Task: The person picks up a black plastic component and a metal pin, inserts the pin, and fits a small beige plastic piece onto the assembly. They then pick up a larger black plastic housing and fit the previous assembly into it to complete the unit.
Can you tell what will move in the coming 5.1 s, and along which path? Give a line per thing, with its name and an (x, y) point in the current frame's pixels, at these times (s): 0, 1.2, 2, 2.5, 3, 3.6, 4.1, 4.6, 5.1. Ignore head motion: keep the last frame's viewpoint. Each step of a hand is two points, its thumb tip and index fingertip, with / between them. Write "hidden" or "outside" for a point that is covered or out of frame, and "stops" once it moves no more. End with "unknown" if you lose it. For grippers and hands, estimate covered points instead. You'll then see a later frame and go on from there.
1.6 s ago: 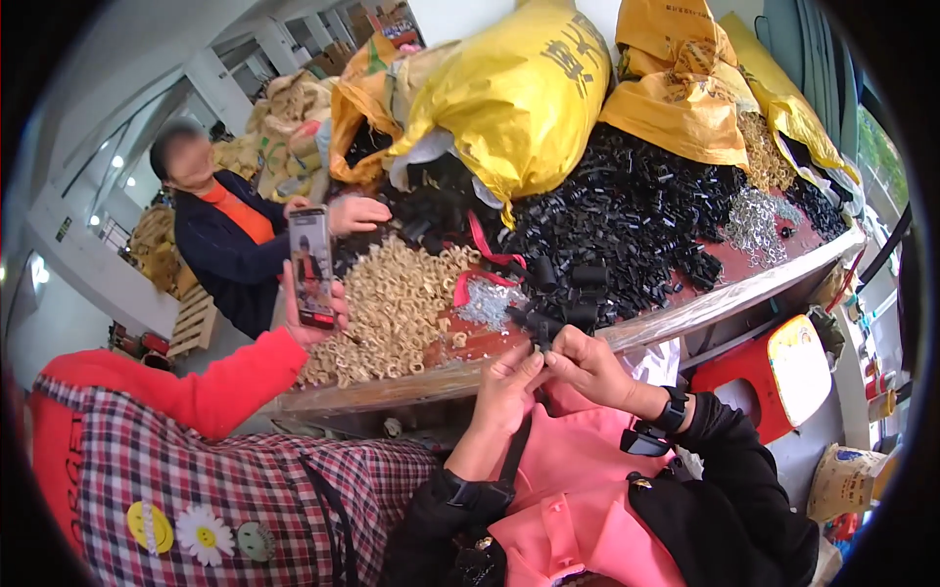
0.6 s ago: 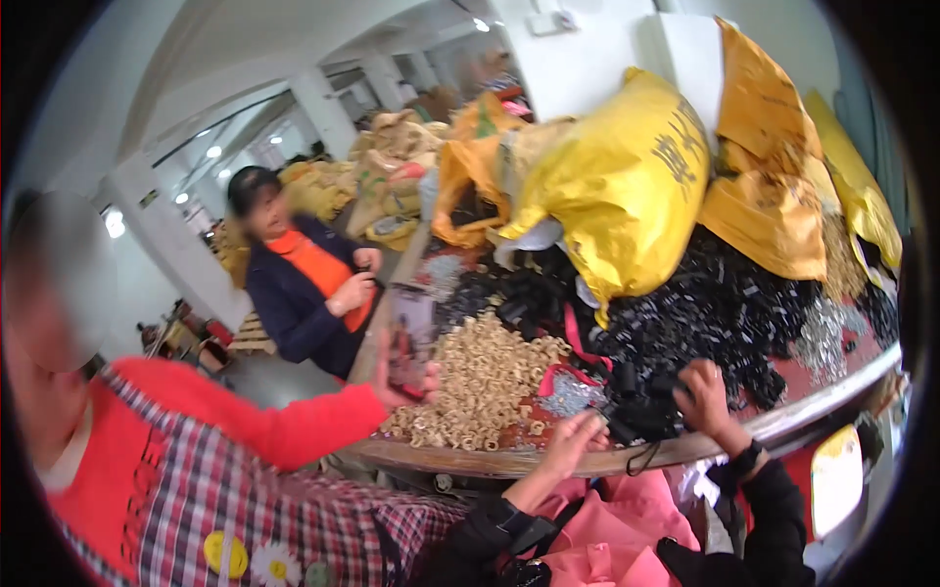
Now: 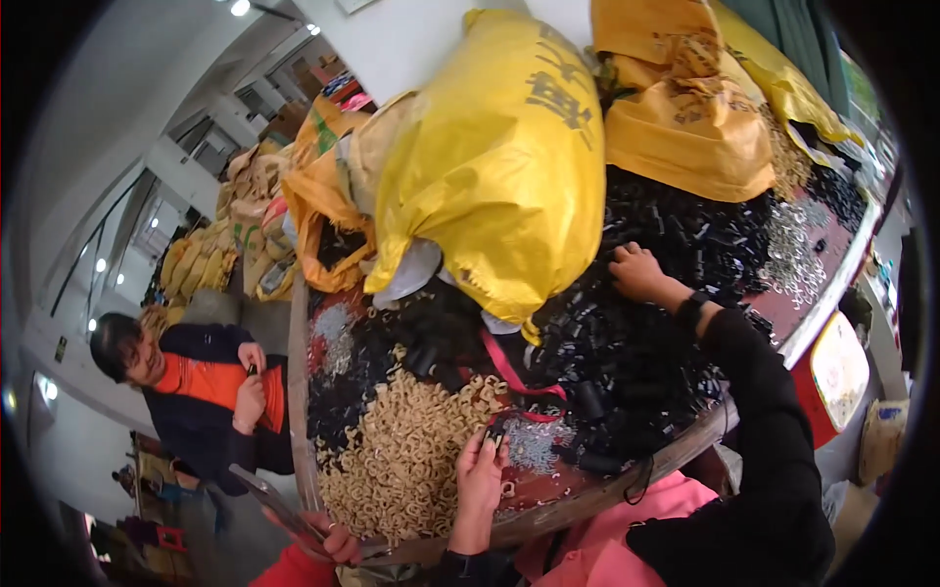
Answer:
small black and beige pin assembly: (495, 431) (527, 452) (538, 485) (550, 470) (560, 479) (558, 486) (545, 525) (542, 543) hidden
black cylindrical plastic housing: hidden (552, 421) (567, 476) (571, 465) (585, 470) (581, 481) (562, 519) (556, 538) (554, 529)
left hand: (488, 441)/(490, 428) (508, 465)/(510, 446) (544, 494)/(541, 471) (554, 477)/(553, 457) (566, 482)/(565, 459) (539, 468)/(561, 450) (536, 495)/(579, 471) (542, 509)/(574, 483) (548, 497)/(568, 474)
right hand: (619, 282)/(620, 273) (559, 436)/(537, 420) (583, 480)/(563, 474) (588, 470)/(571, 462) (597, 480)/(581, 464) (585, 496)/(572, 465) (579, 521)/(558, 503) (568, 539)/(544, 523) (561, 536)/(542, 514)

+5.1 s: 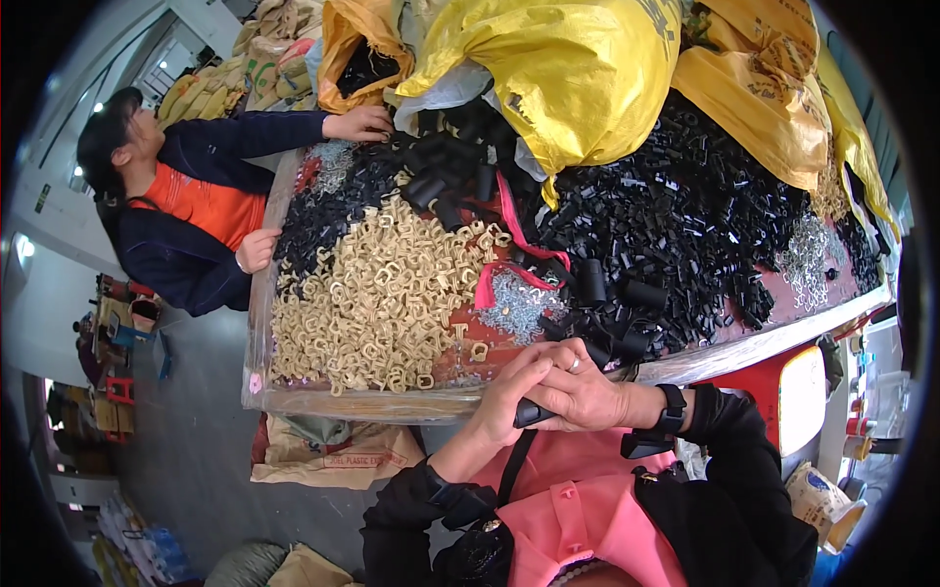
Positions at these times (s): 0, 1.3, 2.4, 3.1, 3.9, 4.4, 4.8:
black cylindrical plastic housing: (532, 412) hidden (528, 369) (524, 381) (539, 396) (553, 412) (554, 417)
black cylindrical plastic housing: (642, 295) (642, 295) (670, 300) (650, 318) (560, 373) (577, 391) (576, 395)
black cylindrical plastic housing: (632, 345) (632, 345) (632, 345) (632, 345) (618, 341) (613, 370) (606, 381)
left hand: (538, 368)/(563, 352) (569, 355)/(567, 335) (543, 376)/(542, 339) (556, 391)/(549, 340) (565, 384)/(557, 342) (570, 387)/(577, 366) (576, 391)/(580, 369)
right hand: (533, 424)/(523, 390) (641, 317)/(648, 280) (669, 309)/(679, 273) (643, 334)/(662, 295) (632, 362)/(636, 328) (620, 387)/(621, 351) (606, 403)/(601, 365)

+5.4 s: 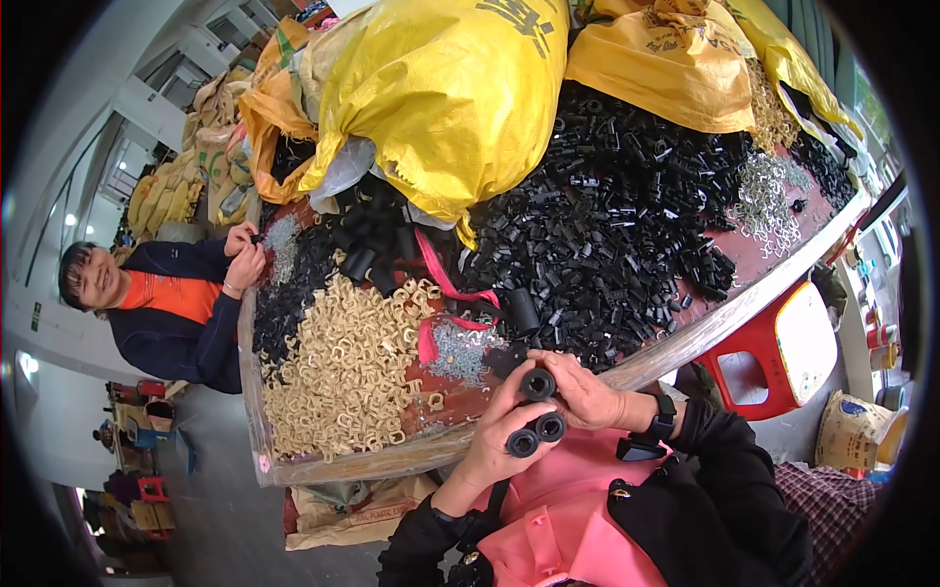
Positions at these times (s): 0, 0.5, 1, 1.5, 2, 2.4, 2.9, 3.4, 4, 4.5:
black cylindrical plastic housing: (521, 442) (503, 442) (496, 453) (496, 460) (478, 462) (474, 466) (485, 459) stops
black cylindrical plastic housing: (549, 427) (530, 433) (523, 443) (523, 449) (503, 448) (499, 451) (510, 445) stops
black cylindrical plastic housing: (538, 384) (530, 393) (526, 402) (516, 411) (490, 414) (483, 418) (498, 410) stops
black cylindrical plastic housing: (521, 310) (521, 310) (521, 310) (521, 310) (516, 299) (537, 322) (540, 367) (537, 402) stops
left hand: (556, 433)/(552, 405) (532, 437)/(537, 411) (522, 447)/(530, 423) (519, 453)/(529, 429) (504, 446)/(506, 428) (497, 452)/(500, 431) (507, 446)/(512, 426) stops
right hand: (544, 401)/(544, 357) (546, 406)/(534, 365) (533, 422)/(522, 373) (527, 424)/(511, 382) (516, 323)/(527, 282) (536, 344)/(531, 300) (536, 391)/(521, 357) (537, 424)/(522, 398) (532, 431)/(522, 401) (531, 429)/(525, 397)

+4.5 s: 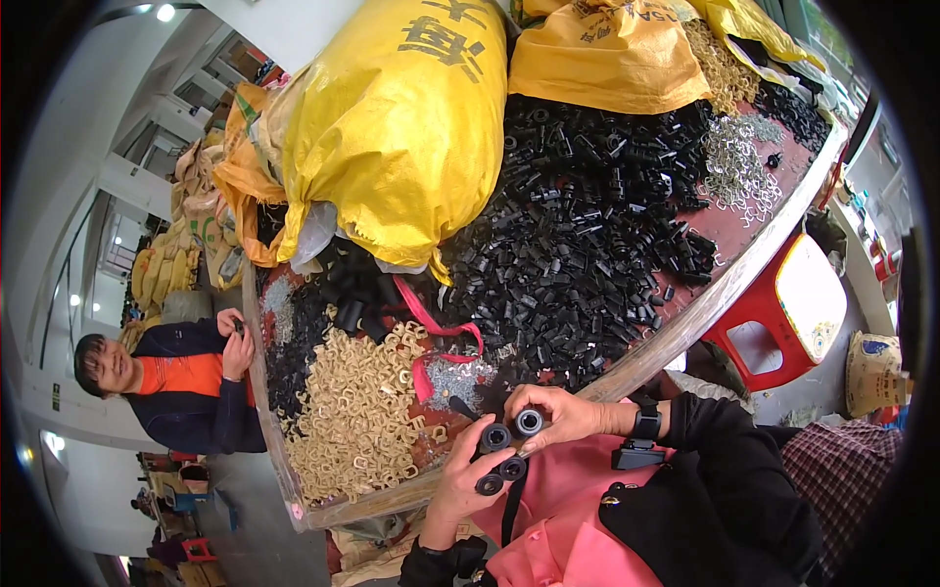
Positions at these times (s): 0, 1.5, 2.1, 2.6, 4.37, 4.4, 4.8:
black cylindrical plastic housing: (489, 484) (501, 492) (501, 493) (485, 487) (499, 465) (500, 466) (503, 432)
black cylindrical plastic housing: (513, 468) (524, 478) (524, 476) (508, 471) (526, 464) (528, 464) (530, 437)
black cylindrical plastic housing: (495, 437) (510, 450) (507, 449) (486, 438) (493, 439) (493, 438) (487, 399)
black cylindrical plastic housing: (529, 421) (523, 425) (523, 424) (514, 437) (518, 439) (518, 439) (513, 404)
black cylindrical plastic housing: hidden (551, 415) (551, 414) (542, 426) (547, 442) (547, 443) (540, 411)
left hand: (509, 472)/(511, 449) (520, 478)/(528, 461) (523, 477)/(526, 458) (521, 474)/(507, 451) (542, 464)/(473, 404) (543, 463)/(471, 403) (553, 452)/(455, 385)
right hand: (527, 450)/(516, 420) (533, 447)/(514, 416) (532, 445)/(513, 416) (525, 457)/(506, 430) (537, 481)/(489, 421) (538, 481)/(489, 420) (536, 465)/(492, 375)

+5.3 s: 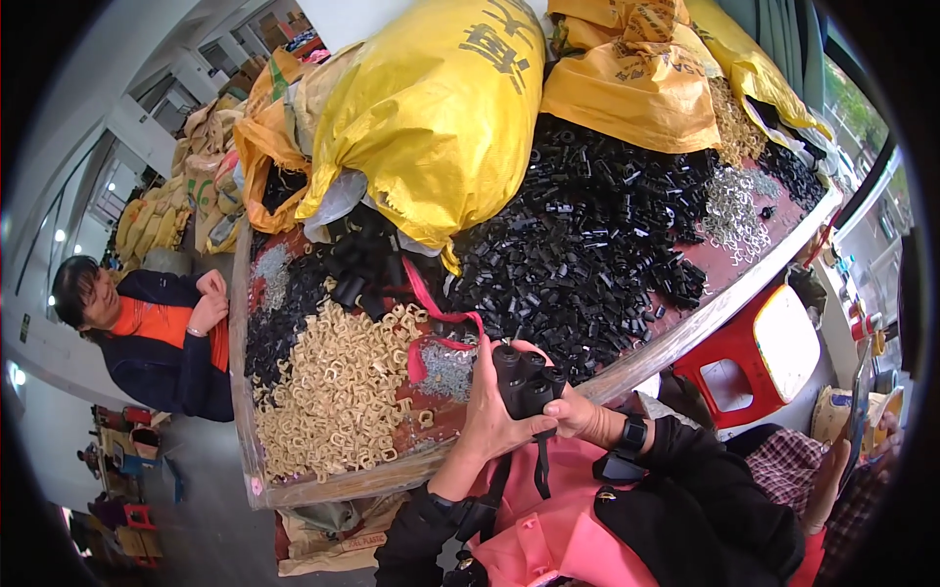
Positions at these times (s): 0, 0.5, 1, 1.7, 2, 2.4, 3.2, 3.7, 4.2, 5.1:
black cylindrical plastic housing: (514, 393) (517, 395) (531, 399) (617, 427) (635, 439) (640, 444) (560, 425) (549, 392) (542, 387) (567, 394)
black cylindrical plastic housing: (539, 404) (548, 417) (554, 420) (621, 452) (638, 461) (647, 464) (575, 436) (563, 417) (553, 411) (574, 419)
black cylindrical plastic housing: (507, 362) (511, 371) (534, 379) (612, 405) (629, 418) (638, 419) (531, 411) (522, 385) (517, 379) (567, 367)
black cylindrical plastic housing: (532, 367) (536, 369) (561, 377) (636, 407) (652, 418) (664, 423) (587, 394) (568, 370) (563, 367) (586, 382)
black cylindrical plastic housing: (552, 380) (555, 389) (577, 393) (650, 428) (665, 435) (676, 441) (605, 407) (585, 385) (578, 383) (595, 407)
left hand: (557, 421)/(483, 339) (535, 411)/(493, 354) (549, 410)/(525, 360) (614, 438)/(618, 387) (628, 432)/(635, 395) (629, 428)/(632, 403) (545, 418)/(540, 399) (517, 384)/(522, 368) (519, 380)/(522, 364) (586, 430)/(559, 350)
right hand: (549, 413)/(516, 345) (561, 410)/(520, 357) (585, 412)/(539, 365) (652, 460)/(615, 391) (679, 463)/(634, 401) (683, 469)/(650, 403) (597, 440)/(572, 378) (569, 416)/(555, 355) (565, 413)/(553, 353) (575, 436)/(583, 358)

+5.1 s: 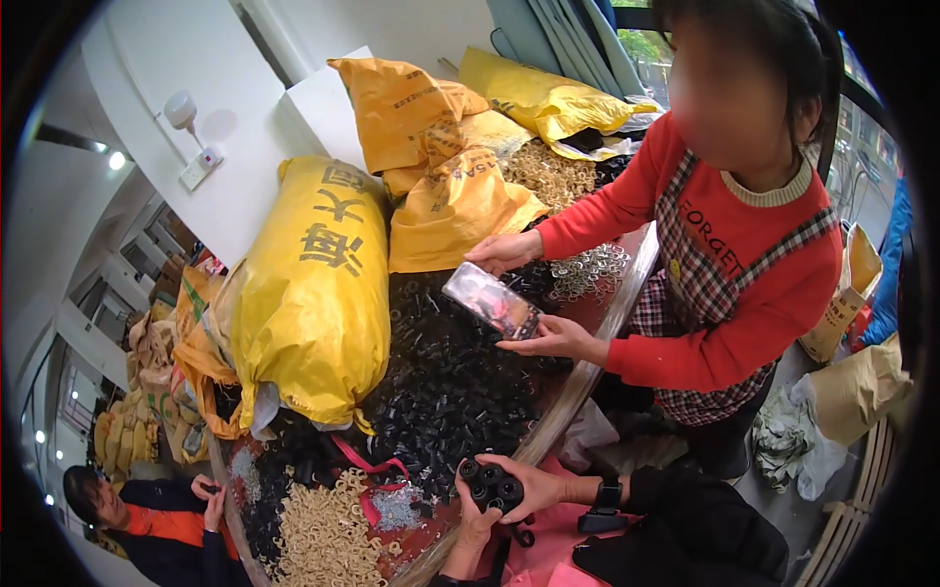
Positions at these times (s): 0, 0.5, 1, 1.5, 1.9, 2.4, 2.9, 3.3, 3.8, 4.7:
black cylindrical plastic housing: (480, 490) (565, 471) (606, 464) (645, 463) (655, 472) (676, 501) hidden hidden hidden hidden
black cylindrical plastic housing: (496, 506) (578, 486) (616, 480) (648, 479) (657, 484) (684, 516) hidden hidden hidden hidden
black cylindrical plastic housing: (470, 471) (560, 449) (600, 440) (639, 447) (646, 457) (667, 495) hidden hidden hidden hidden
black cylindrical plastic housing: (492, 475) (580, 454) (621, 444) (656, 447) (660, 456) (681, 492) hidden hidden hidden hidden
black cylindrical plastic housing: (510, 490) (593, 470) (631, 462) (665, 462) (667, 472) (689, 497) hidden hidden hidden hidden
left hand: (502, 511)/(467, 460) (595, 501)/(545, 432) (627, 503)/(581, 432) (611, 522)/(598, 469) (596, 521)/(585, 484) (578, 522)/(572, 491) (556, 535)/(544, 509) (557, 534)/(546, 511) (365, 496)/(356, 484) (351, 475)/(332, 459)
right hand: (504, 518)/(479, 459) (583, 504)/(567, 439) (621, 497)/(608, 430) (662, 493)/(641, 436) (659, 496)/(654, 446) (679, 512)/(678, 489) (662, 495)/(676, 472) (659, 487)/(662, 486) (534, 491)/(518, 483) (499, 351)/(497, 341)

